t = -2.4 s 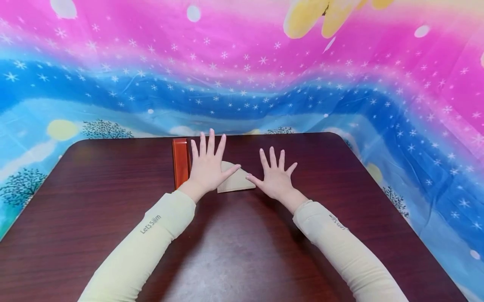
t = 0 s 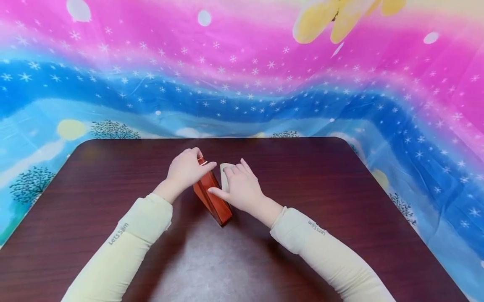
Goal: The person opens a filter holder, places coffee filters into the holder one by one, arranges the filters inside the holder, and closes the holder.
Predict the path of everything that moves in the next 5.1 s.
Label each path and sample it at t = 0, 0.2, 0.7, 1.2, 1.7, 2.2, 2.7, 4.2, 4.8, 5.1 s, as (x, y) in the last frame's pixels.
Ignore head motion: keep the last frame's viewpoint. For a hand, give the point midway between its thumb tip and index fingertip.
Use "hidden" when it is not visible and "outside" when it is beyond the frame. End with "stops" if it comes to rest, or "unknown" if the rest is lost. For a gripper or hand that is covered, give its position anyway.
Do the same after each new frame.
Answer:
orange filter holder with amber lid: (211, 196) (213, 193) (213, 192) (210, 190) (208, 197) (206, 195) (200, 194) (184, 184) stops
left hand: (209, 163) (211, 165) (209, 178) (208, 182) (207, 185) (199, 189) (194, 191) (177, 182) stops
right hand: (219, 180) (216, 185) (218, 187) (217, 187) (205, 176) (209, 176) (212, 174) (227, 168) (234, 169) (237, 170)

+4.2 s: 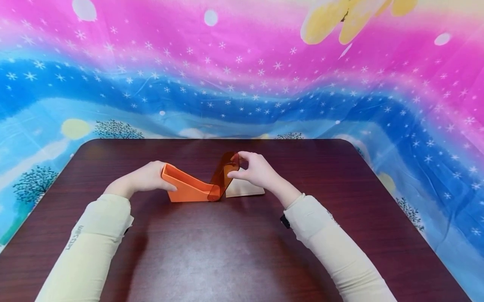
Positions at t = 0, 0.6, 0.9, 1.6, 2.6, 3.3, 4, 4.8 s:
brown paper coffee filter: (244, 185) (244, 185) (244, 185) (244, 185) (238, 183) (251, 175) (262, 155) (261, 145)
left hand: (180, 184) (180, 184) (180, 184) (180, 184) (180, 183) (178, 175) (177, 173) (175, 173)
right hand: (232, 170) (239, 171) (242, 172) (247, 175) (259, 184) (268, 176) (282, 154) (286, 143)

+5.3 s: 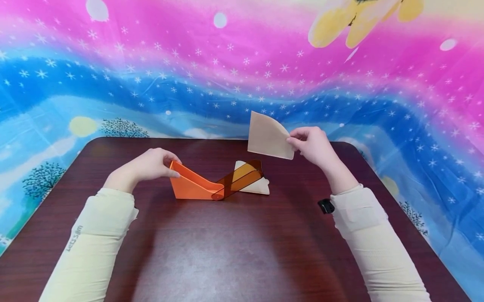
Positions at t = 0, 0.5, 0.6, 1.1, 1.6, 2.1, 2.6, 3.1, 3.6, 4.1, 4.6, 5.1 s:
brown paper coffee filter: (269, 138) (260, 136) (258, 133) (238, 139) (224, 149) (214, 157) (208, 165) (203, 171) (200, 176) stops
right hand: (289, 139) (281, 136) (278, 136) (259, 140) (243, 148) (233, 155) (227, 162) (223, 166) (219, 172) (219, 174) (220, 175) (237, 145)

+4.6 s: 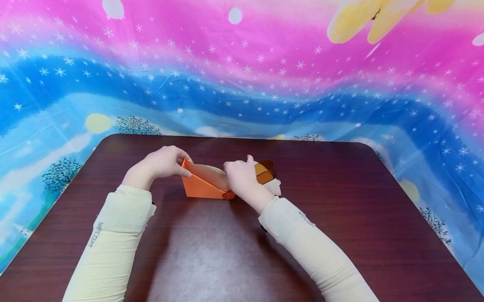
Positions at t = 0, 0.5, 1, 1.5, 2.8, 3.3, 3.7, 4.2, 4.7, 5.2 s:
brown paper coffee filter: (265, 180) (265, 180) (263, 181) (264, 180) (282, 152) (286, 144) (283, 139) (273, 136) (247, 141) (228, 154)
right hand: (231, 175) (249, 145) (277, 176) (278, 180) (296, 151) (301, 143) (301, 139) (292, 137) (267, 142) (245, 152)

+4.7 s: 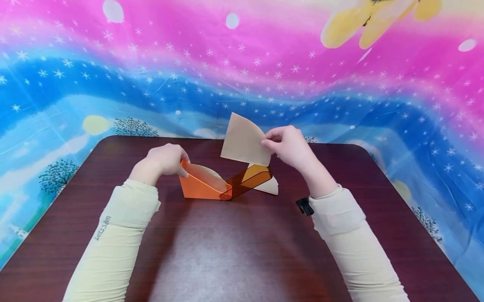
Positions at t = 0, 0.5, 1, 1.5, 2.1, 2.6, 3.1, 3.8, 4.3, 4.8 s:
brown paper coffee filter: (244, 141) (225, 154) (217, 164) (212, 170) (206, 174) stops
brown paper coffee filter: (262, 180) (262, 180) (262, 180) (262, 180) (262, 180) (262, 180) (262, 180) (262, 178) (262, 175) (267, 165)
right hand: (263, 143) (242, 153) (232, 162) (227, 170) (221, 176) (221, 180) (252, 139) (274, 177) (272, 176) (276, 168)

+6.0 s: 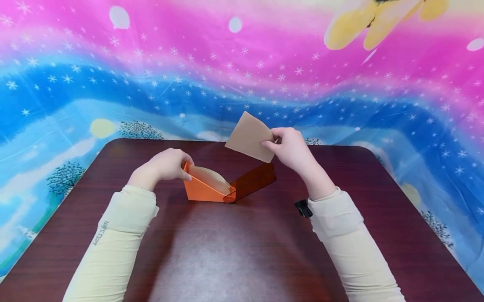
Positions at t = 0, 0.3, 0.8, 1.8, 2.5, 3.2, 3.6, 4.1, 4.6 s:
orange filter holder with amber lid: (206, 190) (210, 190) (214, 190) (221, 192) stops
brown paper coffee filter: (250, 138) (239, 144) (232, 157) (230, 176) (225, 180) stops
left hand: (193, 174) (197, 173) (203, 174) (211, 176) (211, 178) (212, 176) (211, 177) (212, 178) (211, 181)
right hand: (265, 144) (252, 148) (246, 162) (241, 179) (237, 187) (251, 163) (281, 177) (266, 173) (250, 172)

